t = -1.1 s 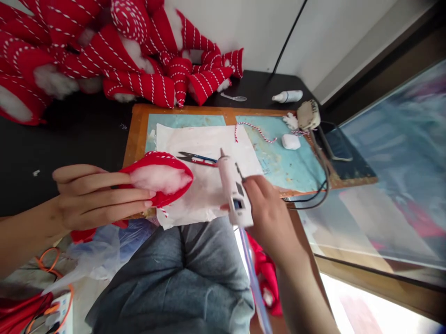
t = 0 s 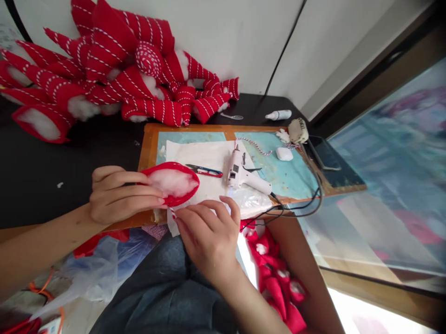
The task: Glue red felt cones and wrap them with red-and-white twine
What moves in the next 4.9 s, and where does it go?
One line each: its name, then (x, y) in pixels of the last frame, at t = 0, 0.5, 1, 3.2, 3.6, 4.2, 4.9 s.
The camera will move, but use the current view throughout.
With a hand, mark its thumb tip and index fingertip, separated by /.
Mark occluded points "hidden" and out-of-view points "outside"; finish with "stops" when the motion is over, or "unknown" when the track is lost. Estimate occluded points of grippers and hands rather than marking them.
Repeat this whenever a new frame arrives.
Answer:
red felt cone wrapped with twine: (171, 184) (173, 185) (174, 186) hidden hidden (163, 248) (174, 241)
left hand: (150, 199)/(167, 201) (154, 203)/(168, 202) (159, 210)/(172, 214) unknown
right hand: (180, 213)/(177, 215) (178, 213)/(173, 214) (182, 204)/(179, 206) (223, 212)/(215, 224) (243, 208)/(226, 221) (210, 218)/(214, 214) (182, 232)/(181, 244)

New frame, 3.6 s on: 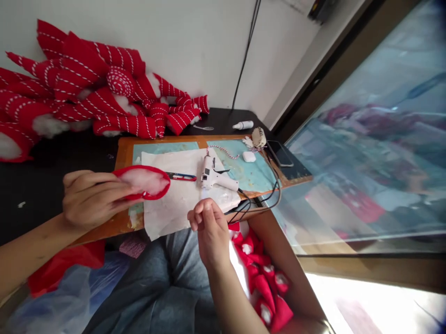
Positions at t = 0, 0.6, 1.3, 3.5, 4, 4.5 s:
red felt cone wrapped with twine: hidden (137, 236) (148, 230) (145, 218) (160, 197) (147, 164)
right hand: (206, 198)/(196, 213) (174, 203)/(180, 202) (155, 222)/(153, 229) (154, 205)/(169, 205) (144, 217)/(157, 169) (140, 175)/(154, 162)

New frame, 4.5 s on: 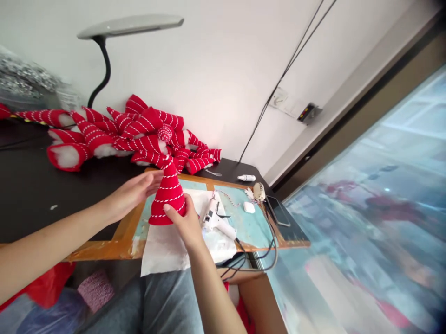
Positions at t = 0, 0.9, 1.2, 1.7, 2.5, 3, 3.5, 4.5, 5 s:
red felt cone wrapped with twine: (169, 197) (159, 199) (152, 199) (151, 198) (152, 200) (167, 194) (162, 181) (184, 202) (186, 197)
left hand: (156, 174)/(165, 177) (158, 177)/(168, 173) (161, 173)/(162, 177) (158, 168)/(165, 177) (159, 178)/(167, 179) (165, 198)/(173, 183) (158, 181)/(167, 181) (166, 189)/(172, 185) (158, 215)/(176, 211)
right hand: (161, 205)/(172, 195) (153, 199)/(172, 182) (145, 192)/(149, 191) (152, 186)/(155, 177) (149, 195)/(156, 184) (180, 181)/(185, 180) (175, 191)/(174, 183) (195, 185)/(172, 186) (202, 180)/(171, 180)

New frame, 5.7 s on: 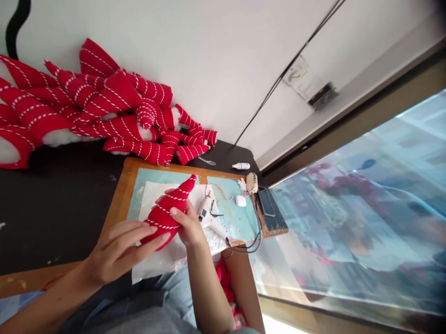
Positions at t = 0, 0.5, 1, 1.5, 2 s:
red felt cone wrapped with twine: (168, 214) (165, 209) (162, 210) (159, 220) (127, 205)
left hand: (146, 236)/(163, 237) (147, 226)/(155, 225) (144, 221)/(147, 221) (144, 231)/(156, 213) (106, 210)/(108, 205)
right hand: (167, 208)/(166, 194) (173, 195)/(162, 191) (175, 195)/(166, 189) (155, 226)/(163, 189) (188, 203)/(189, 208)

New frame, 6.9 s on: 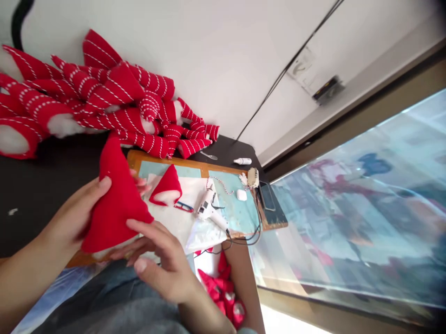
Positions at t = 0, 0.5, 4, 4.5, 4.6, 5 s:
white hot glue gun: (209, 208) (206, 202) (282, 229) (287, 252) (289, 259) (282, 321)
plain red felt cone: (117, 206) (125, 240) (257, 232) (259, 248) (258, 255) (241, 297)
left hand: (115, 174)/(133, 173) (143, 219)/(146, 209) unknown
right hand: (130, 264)/(124, 226) (214, 220)/(212, 203) (268, 212)/(279, 218) (273, 239)/(278, 244) (274, 247)/(277, 250) (276, 311)/(265, 293)

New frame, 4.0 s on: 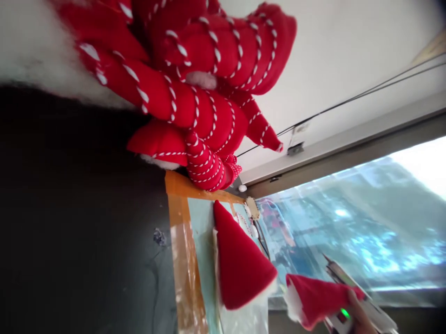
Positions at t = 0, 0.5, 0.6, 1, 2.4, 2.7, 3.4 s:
white hot glue gun: (352, 297) (350, 318) (351, 325) outside (327, 331) (313, 325) outside
plain red felt cone: (319, 299) (312, 313) (311, 322) outside outside outside outside
right hand: (342, 281)/(338, 280) (336, 305)/(327, 304) (336, 314)/(323, 310) outside outside/(311, 328) outside/(295, 320) outside

